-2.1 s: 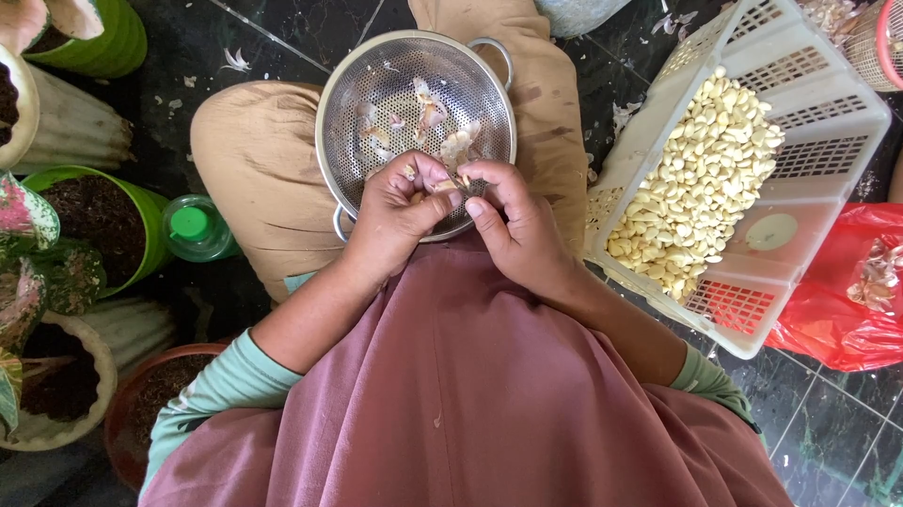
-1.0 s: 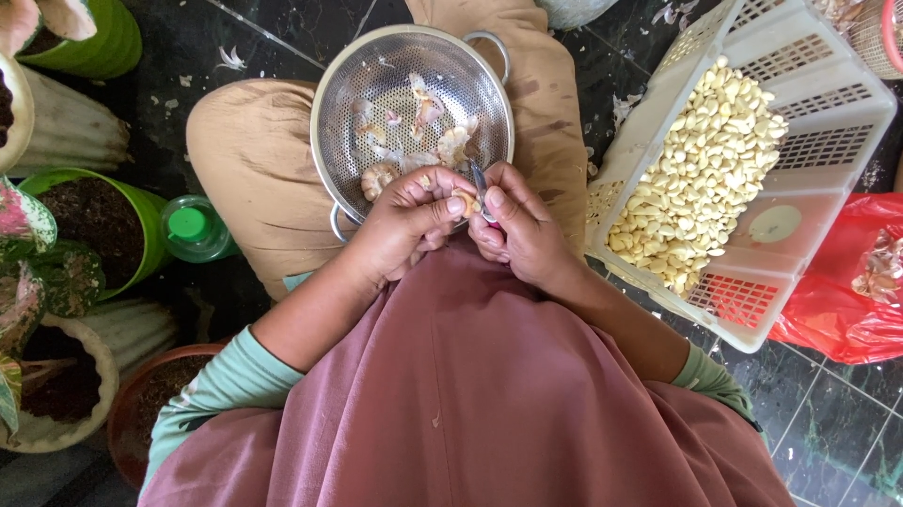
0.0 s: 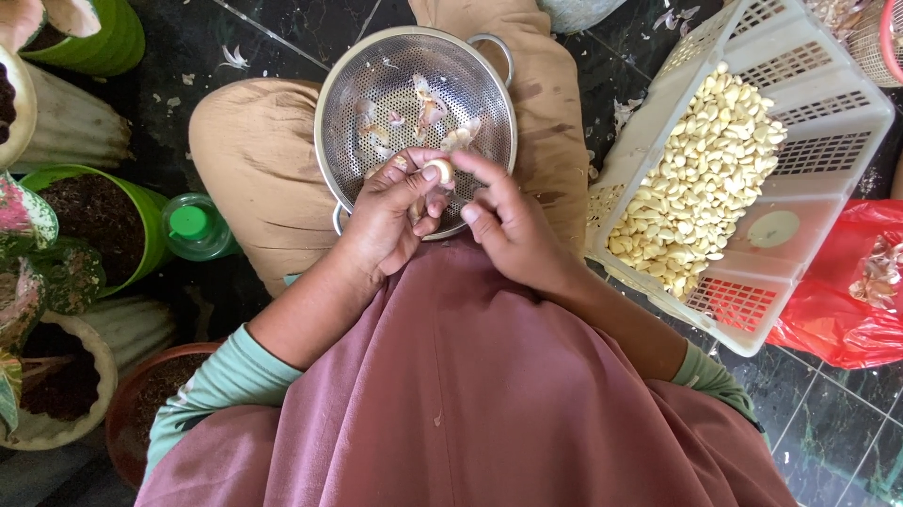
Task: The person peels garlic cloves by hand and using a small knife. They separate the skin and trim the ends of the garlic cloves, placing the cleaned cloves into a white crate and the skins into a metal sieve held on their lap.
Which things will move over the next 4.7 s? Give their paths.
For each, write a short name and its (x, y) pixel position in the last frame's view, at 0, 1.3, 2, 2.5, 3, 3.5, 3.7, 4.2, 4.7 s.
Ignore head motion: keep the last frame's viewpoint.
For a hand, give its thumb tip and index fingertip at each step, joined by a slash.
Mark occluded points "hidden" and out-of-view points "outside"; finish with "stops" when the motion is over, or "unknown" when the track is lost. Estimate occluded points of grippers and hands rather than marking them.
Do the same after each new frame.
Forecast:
garlic clove: (439, 172) (441, 175) (439, 175) (437, 175) (415, 153) (420, 154) (415, 155) (552, 162) hidden
garlic clove: hidden hidden hidden hidden hidden hidden hidden (417, 197) (421, 163)
left hand: (434, 167)/(443, 159) (443, 187)/(441, 163) (446, 186)/(443, 160) (447, 188)/(448, 159) (419, 162)/(421, 146) (412, 154)/(417, 144) (404, 156)/(407, 152) (410, 153)/(425, 152) (424, 172)/(433, 146)
right hand: (465, 206)/(458, 151) (471, 202)/(458, 179) (467, 207)/(453, 175) (473, 196)/(457, 175) (473, 194)/(485, 129) (484, 181)/(488, 126) (490, 188)/(487, 119) (552, 165)/(555, 147) (620, 168)/(621, 129)

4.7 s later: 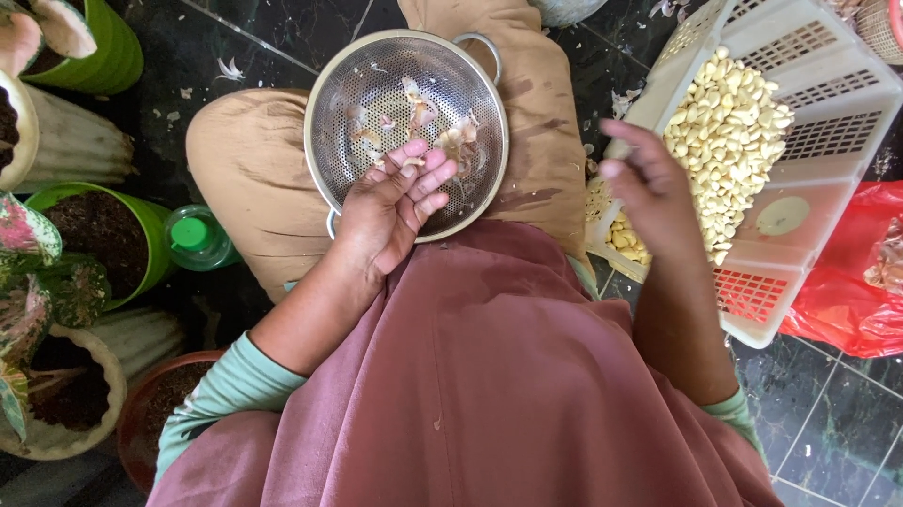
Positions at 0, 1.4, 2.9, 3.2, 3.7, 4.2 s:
small knife with purple handle: hidden (467, 198) (477, 187) (471, 189) (460, 192) (448, 195)
garlic clove: (412, 165) (446, 201) (464, 200) (457, 199) (430, 177) (428, 181)
left hand: (416, 174)/(423, 148) (455, 208)/(441, 203) (461, 203)/(456, 188) (466, 210)/(459, 187) (428, 179)/(430, 161) (422, 176)/(424, 170)
right hand: (612, 161)/(611, 122) (469, 192)/(455, 191) (483, 187)/(469, 194) (470, 194)/(464, 202) (467, 201)/(451, 159) (452, 199)/(435, 170)

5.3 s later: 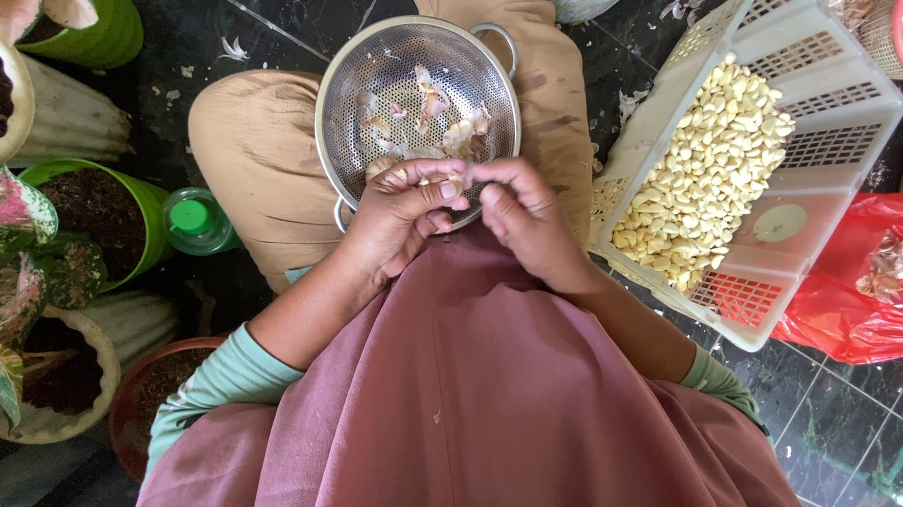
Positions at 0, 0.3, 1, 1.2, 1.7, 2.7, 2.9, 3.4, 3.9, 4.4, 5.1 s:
small knife with purple handle: hidden hidden hidden hidden hidden (561, 198) hidden hidden hidden hidden (539, 206)
garlic clove: (454, 180) (452, 177) (449, 174) (531, 123) (459, 170) (548, 189) (678, 182) hidden hidden hidden hidden
partial garlic bulb: hidden hidden hidden hidden hidden hidden hidden (436, 122) (446, 158) (468, 192) (425, 203)
garlic clove: hidden hidden hidden hidden hidden hidden hidden hidden hidden (480, 181) (524, 174)
left hand: (456, 187)/(460, 165) (455, 187)/(450, 157) (443, 185)/(453, 161) (424, 168)/(437, 130) (453, 178)/(456, 158) (499, 144)/(499, 122) (475, 139)/(446, 126) (428, 127)/(432, 86) (426, 123)/(457, 128) (455, 155)/(468, 171) (427, 149)/(433, 157)
right hand: (487, 188)/(472, 171) (480, 203)/(471, 152) (494, 185)/(478, 156) (521, 171)/(516, 129) (488, 188)/(474, 157) (553, 174)/(537, 182) (698, 160)/(685, 168) (645, 173)/(631, 161) (481, 190)/(462, 128) (493, 195)/(478, 166) (544, 176)/(516, 169)

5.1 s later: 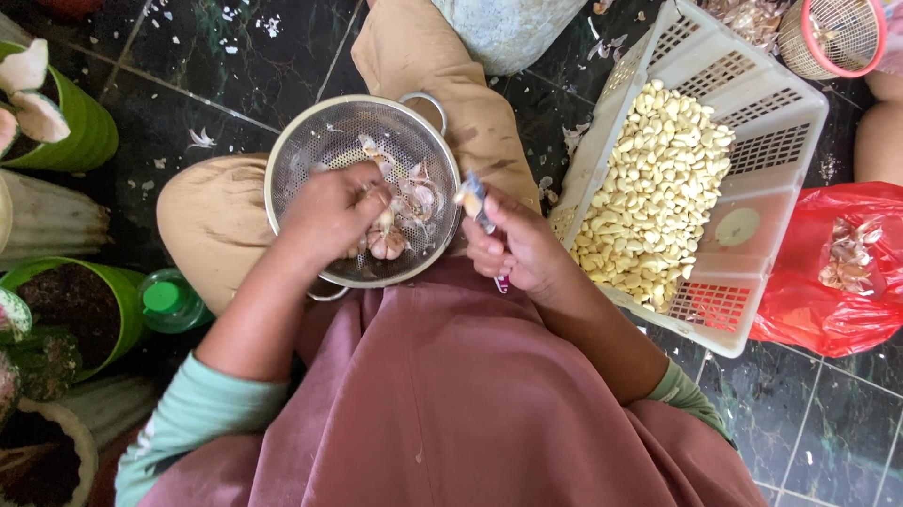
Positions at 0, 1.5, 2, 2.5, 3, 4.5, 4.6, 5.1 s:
small knife with purple handle: (488, 228) (452, 205) (445, 206) (451, 210) (440, 199) (429, 213) (429, 210) (429, 200)
garlic clove: (470, 201) (430, 209) (431, 210) (433, 210) (436, 219) (410, 210) stops
left hand: (380, 191)/(388, 198) (427, 215)/(426, 201) (430, 209)/(427, 206) (436, 218)/(432, 209) (449, 225)/(434, 224) (420, 214)/(407, 204) (422, 213)/(406, 204) (406, 206)/(408, 188)
right hand: (487, 201)/(463, 199) (466, 214)/(453, 175) (456, 221)/(446, 200) (454, 216)/(446, 200) (452, 209)/(442, 208) (432, 225)/(413, 193) (439, 221)/(422, 195) (445, 212)/(429, 189)

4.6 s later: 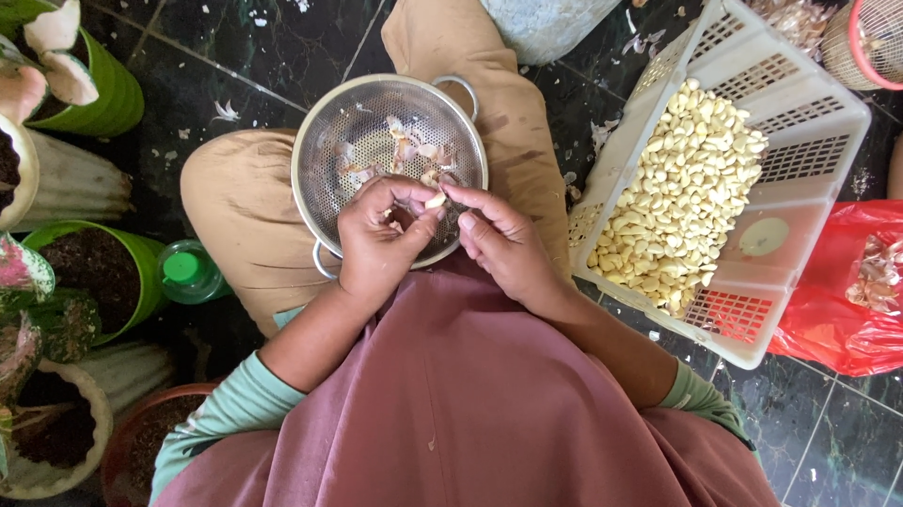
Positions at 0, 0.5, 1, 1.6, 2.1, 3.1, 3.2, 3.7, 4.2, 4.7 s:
small knife with purple handle: (453, 205) (452, 194) hidden hidden (668, 182) (458, 225) (463, 223) hidden hidden hidden
partial garlic bulb: hidden hidden hidden (408, 224) (413, 224) (436, 207) (443, 208) (433, 196) (433, 205) (434, 196)
garlic clove: (435, 201) (434, 198) (419, 188) (399, 162) hidden hidden hidden hidden hidden hidden
left hand: (445, 207)/(430, 197) (429, 199)/(432, 181) (414, 188)/(428, 177) (395, 163)/(390, 151) (440, 188)/(420, 168) (438, 232)/(424, 190) (445, 240)/(430, 191) (413, 196)/(434, 158) (419, 194)/(440, 169) (419, 191)/(438, 163)
right hand: (461, 217)/(446, 189) (468, 208)/(453, 183) (482, 198)/(474, 163) (477, 195)/(465, 161) (650, 180)/(642, 177) (465, 232)/(450, 179) (470, 232)/(456, 180) (483, 233)/(452, 190) (458, 226)/(439, 176) (459, 216)/(446, 176)

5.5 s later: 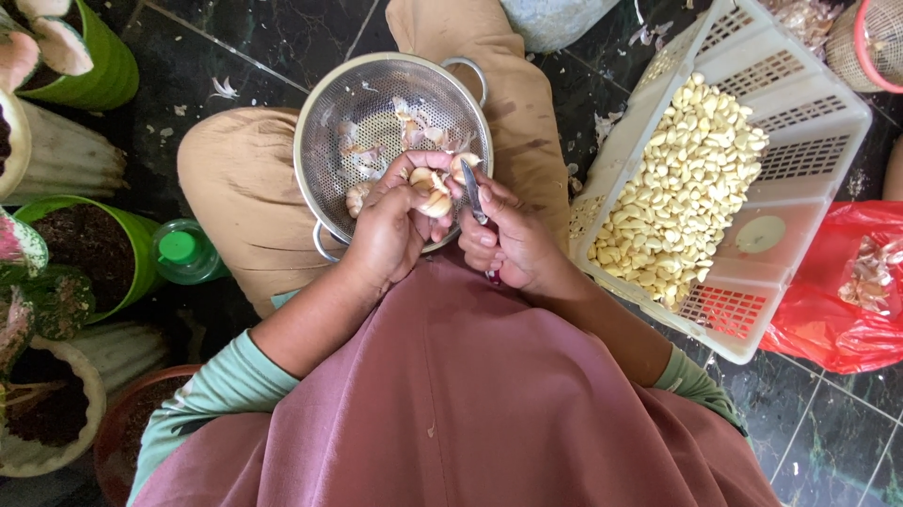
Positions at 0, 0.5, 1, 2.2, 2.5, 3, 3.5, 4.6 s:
small knife with purple handle: (477, 208) (650, 48) hidden (491, 212) (468, 223) (447, 215) (448, 206) hidden
partial garlic bulb: (430, 193) (414, 177) (420, 173) (420, 195) (420, 208) (419, 227) (414, 228) (415, 221)
garlic clove: (464, 163) hidden hidden (476, 189) (455, 203) (425, 190) (426, 188) (432, 186)
left hand: (428, 195)/(446, 158) (422, 206)/(414, 148) (405, 177)/(417, 164) (428, 208)/(429, 176) (461, 212)/(465, 192) (432, 201)/(432, 191) (437, 202)/(427, 199) (434, 191)/(424, 182)
right hand: (482, 190)/(461, 163) outside/(638, 45) unknown

